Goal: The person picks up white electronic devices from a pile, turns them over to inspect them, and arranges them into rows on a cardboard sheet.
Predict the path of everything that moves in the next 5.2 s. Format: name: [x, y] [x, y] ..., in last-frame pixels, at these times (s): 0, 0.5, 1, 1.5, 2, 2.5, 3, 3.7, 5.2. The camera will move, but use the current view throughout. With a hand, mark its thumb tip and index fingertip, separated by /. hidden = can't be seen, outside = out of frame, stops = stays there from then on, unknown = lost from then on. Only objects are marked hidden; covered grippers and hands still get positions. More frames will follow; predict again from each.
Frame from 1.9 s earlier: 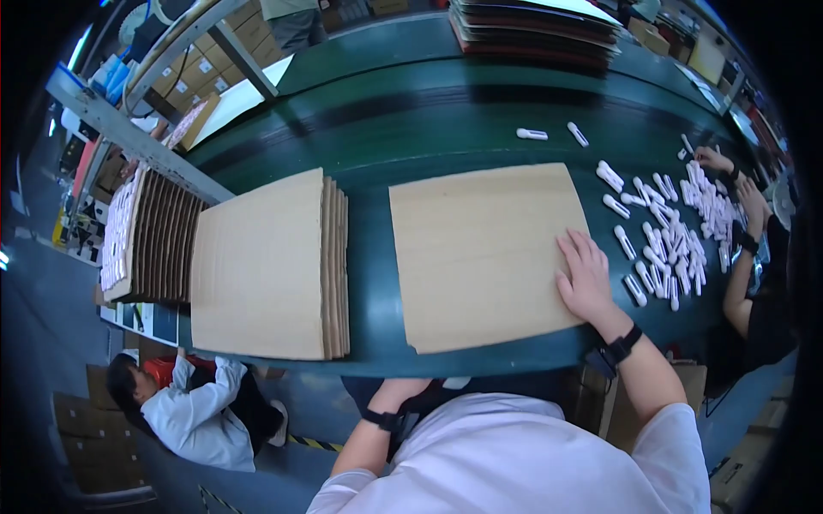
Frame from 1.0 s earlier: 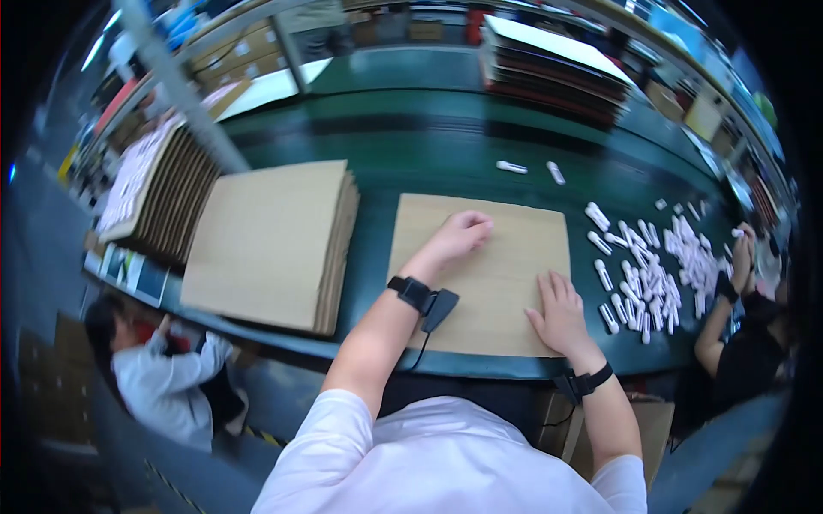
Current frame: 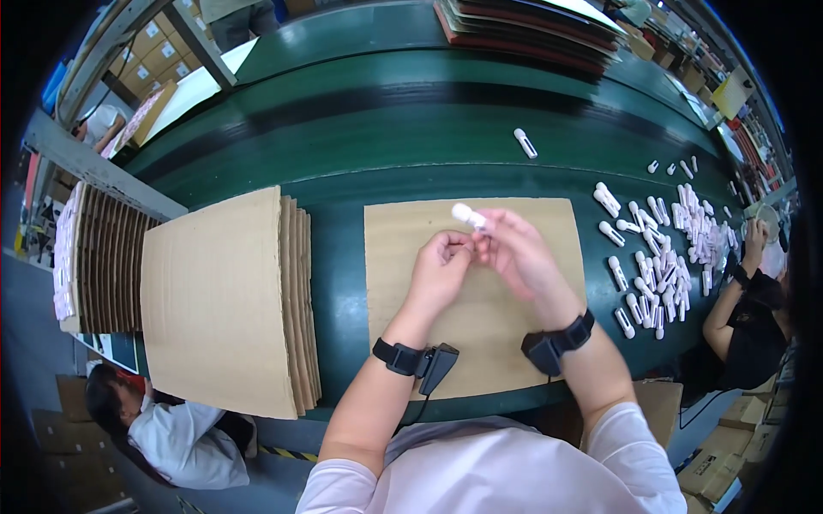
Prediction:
white wand-shaped device: [472, 217] [492, 262] [491, 260] [492, 262] [493, 266] [448, 238] [391, 240] [391, 224] [391, 224]
white wand-shaped device: [525, 143] [525, 143] [525, 143] [525, 143] [525, 143] [525, 143] [525, 143] [403, 145] [462, 306]
left hand: [469, 247]/[470, 240] [468, 278]/[472, 256] [474, 275]/[474, 255] [476, 279]/[477, 258] [484, 280]/[481, 263] [455, 317]/[442, 295] [454, 334]/[442, 303] [457, 327]/[443, 305] [458, 318]/[456, 293]
right hand: [484, 227]/[477, 213] [490, 278]/[487, 257] [493, 281]/[492, 256] [495, 281]/[492, 259] [497, 275]/[496, 258] [463, 253]/[456, 236] [408, 263]/[403, 252] [406, 161]/[408, 144] [483, 314]/[477, 291]

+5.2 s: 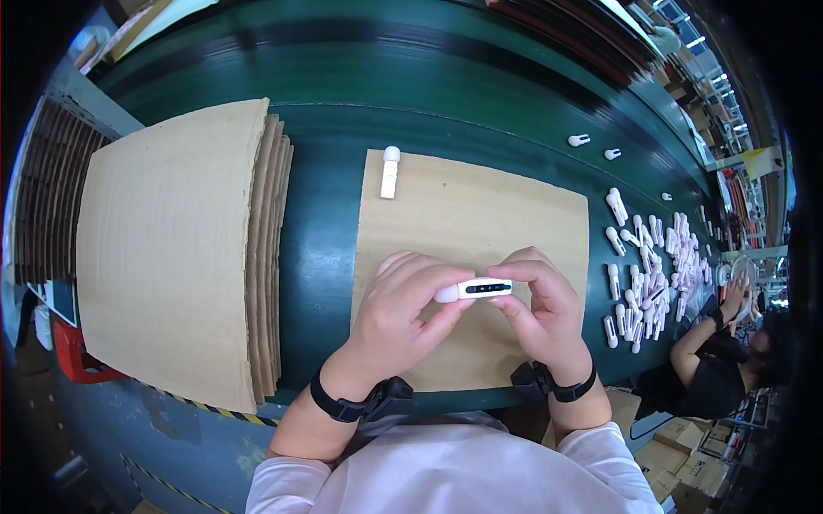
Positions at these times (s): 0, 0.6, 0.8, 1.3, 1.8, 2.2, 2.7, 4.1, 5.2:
white wand-shaped device: [473, 289] [476, 288] [463, 235] [421, 204] [420, 177] stops
white wand-shaped device: [612, 153] [612, 153] [612, 153] [612, 153] [612, 153] [612, 153] [561, 126] [486, 292] [446, 211]
left hand: [460, 301]/[468, 273] [458, 295]/[460, 272] [447, 282]/[440, 259] [436, 286]/[430, 266] [439, 288]/[429, 270] [438, 287]/[434, 268] [439, 286]/[431, 266] [467, 305]/[477, 279] [448, 290]/[437, 267]
right hand: [490, 301]/[490, 274] [478, 295]/[478, 276] [471, 250]/[467, 229] [433, 233]/[425, 220] [438, 193]/[434, 173] [541, 123]/[530, 103] [570, 134]/[562, 123] [495, 305]/[497, 277] [458, 234]/[459, 222]

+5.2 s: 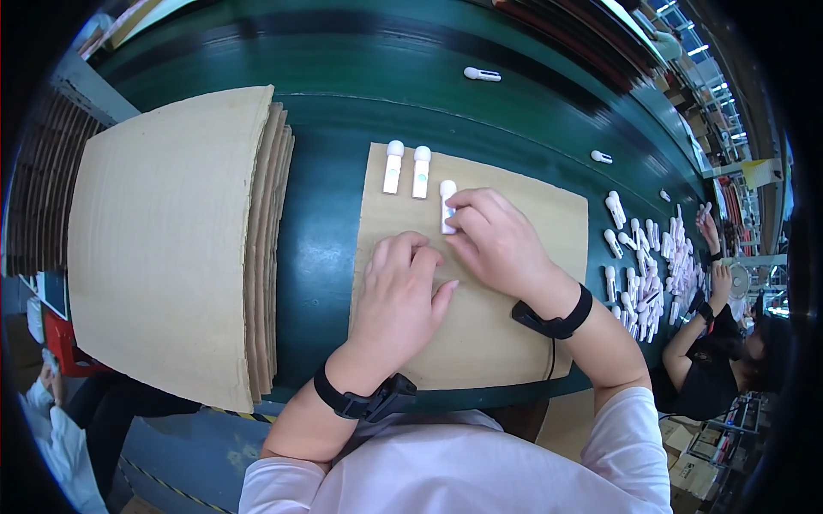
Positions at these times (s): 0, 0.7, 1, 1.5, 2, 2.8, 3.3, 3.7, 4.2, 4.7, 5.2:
white wand-shaped device: [447, 207] [447, 178] stops
white wand-shaped device: [482, 75] [482, 75] [444, 63] [462, 117] [499, 294] [490, 300] [488, 275] [476, 207] [475, 183] stops
white wand-shaped device: [601, 157] [601, 157] [601, 157] [601, 157] [601, 157] [601, 157] [601, 157] [601, 157] [601, 157] [471, 98] [515, 156]
left hand: [446, 286]/[435, 263] [444, 288]/[436, 266] [445, 292]/[437, 270] [441, 289]/[433, 263] [471, 305]/[478, 277] [471, 310]/[479, 286] [464, 291]/[460, 267] [452, 288]/[447, 264] [454, 291]/[449, 269] stops
right hand: [457, 230]/[459, 219] [461, 184]/[465, 167] [456, 77]/[459, 59] [480, 128]/[470, 117] [494, 304]/[496, 278] [496, 312]/[505, 287] [495, 279]/[496, 261] [485, 226]/[483, 213] [479, 210]/[479, 199] [487, 113]/[487, 96] [523, 172]/[513, 151]

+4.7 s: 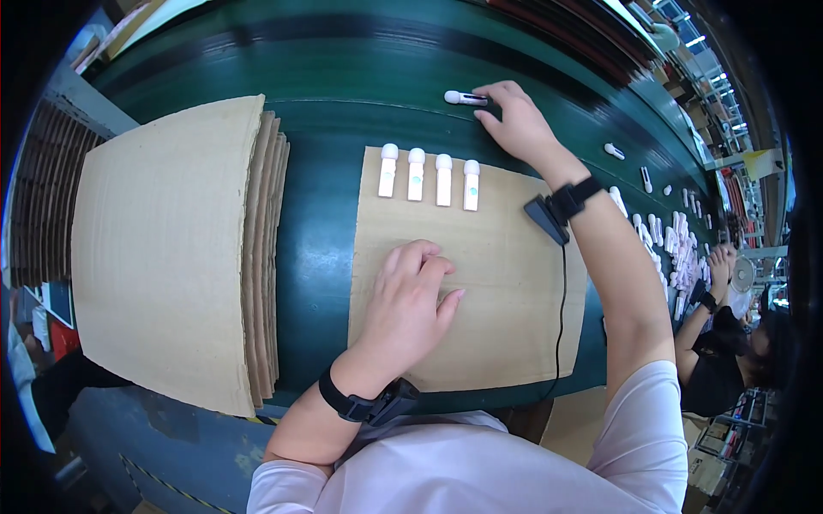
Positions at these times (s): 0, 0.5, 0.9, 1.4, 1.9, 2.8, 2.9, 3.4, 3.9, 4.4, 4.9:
white wand-shaped device: [465, 98] [514, 157] [541, 247] [538, 256] [532, 261] [518, 262] [524, 250] [493, 218] [495, 191] stops
white wand-shaped device: [613, 152] [613, 152] [613, 152] [613, 152] [613, 152] [613, 152] [613, 152] [613, 152] [613, 152] [514, 101] [535, 236]
left hand: [453, 294]/[447, 273] [449, 294]/[445, 273] [452, 287]/[449, 262] [475, 259]/[479, 237] [487, 267]/[494, 245] [484, 271]/[479, 259] stops
right hand: [483, 112]/[483, 95] [519, 170]/[509, 150] [509, 241]/[506, 224] [491, 260]/[489, 241] [500, 268]/[499, 248] [504, 266]/[509, 247] [508, 256]/[512, 237] [494, 245]/[491, 229] [503, 206]/[503, 186] [520, 110]/[522, 96] [527, 246]/[524, 224]

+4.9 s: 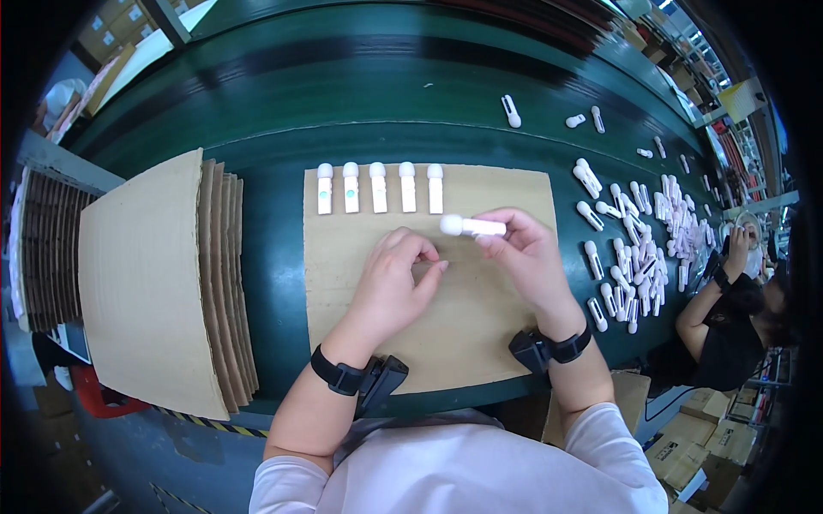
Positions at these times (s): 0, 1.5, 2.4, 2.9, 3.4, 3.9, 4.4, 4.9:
white wand-shaped device: [472, 226] [460, 263] [445, 263] [456, 266] [466, 200] [459, 189] stops
white wand-shaped device: [575, 121] [575, 121] [575, 121] [575, 121] [575, 121] [575, 121] [575, 121] [479, 104]
left hand: [439, 268]/[429, 262] [450, 272]/[445, 255] unknown
right hand: [478, 238]/[473, 216] [464, 278]/[463, 253] [474, 270]/[478, 261] [468, 272]/[472, 256] [479, 221]/[480, 205] [469, 218]/[467, 206] [460, 124]/[456, 107] [482, 133]/[487, 121]

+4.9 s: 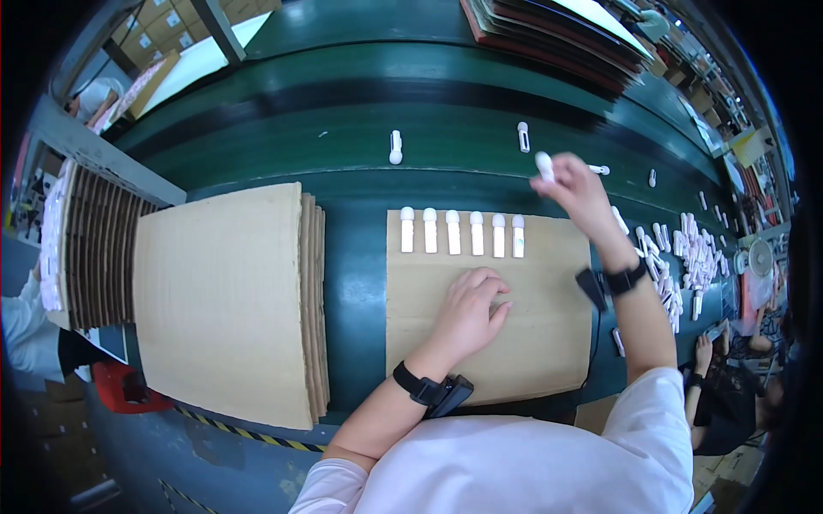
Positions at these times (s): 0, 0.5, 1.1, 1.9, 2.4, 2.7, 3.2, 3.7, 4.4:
white wand-shaped device: [545, 167] [587, 264] [583, 259] [588, 284] [565, 297] [565, 300] [564, 303] [562, 309] [577, 245]
white wand-shaped device: [395, 146] [395, 146] [337, 146] [511, 284] [512, 303] [510, 306] [509, 306] [534, 315] [559, 254]
left hand: [503, 305]/[501, 293] [489, 282]/[485, 273] [329, 151]/[315, 153] [490, 299]/[489, 276] [495, 322]/[494, 298] [496, 324]/[494, 303] [501, 323]/[500, 302] [516, 322]/[527, 305] [552, 265]/[556, 252]
right hand: [538, 184]/[543, 174] [558, 253]/[553, 248] [542, 257]/[536, 251] [555, 303]/[556, 285] [540, 321]/[546, 300] [540, 323]/[546, 303] [544, 322]/[548, 307] [549, 321]/[548, 305] [571, 260]/[574, 246]

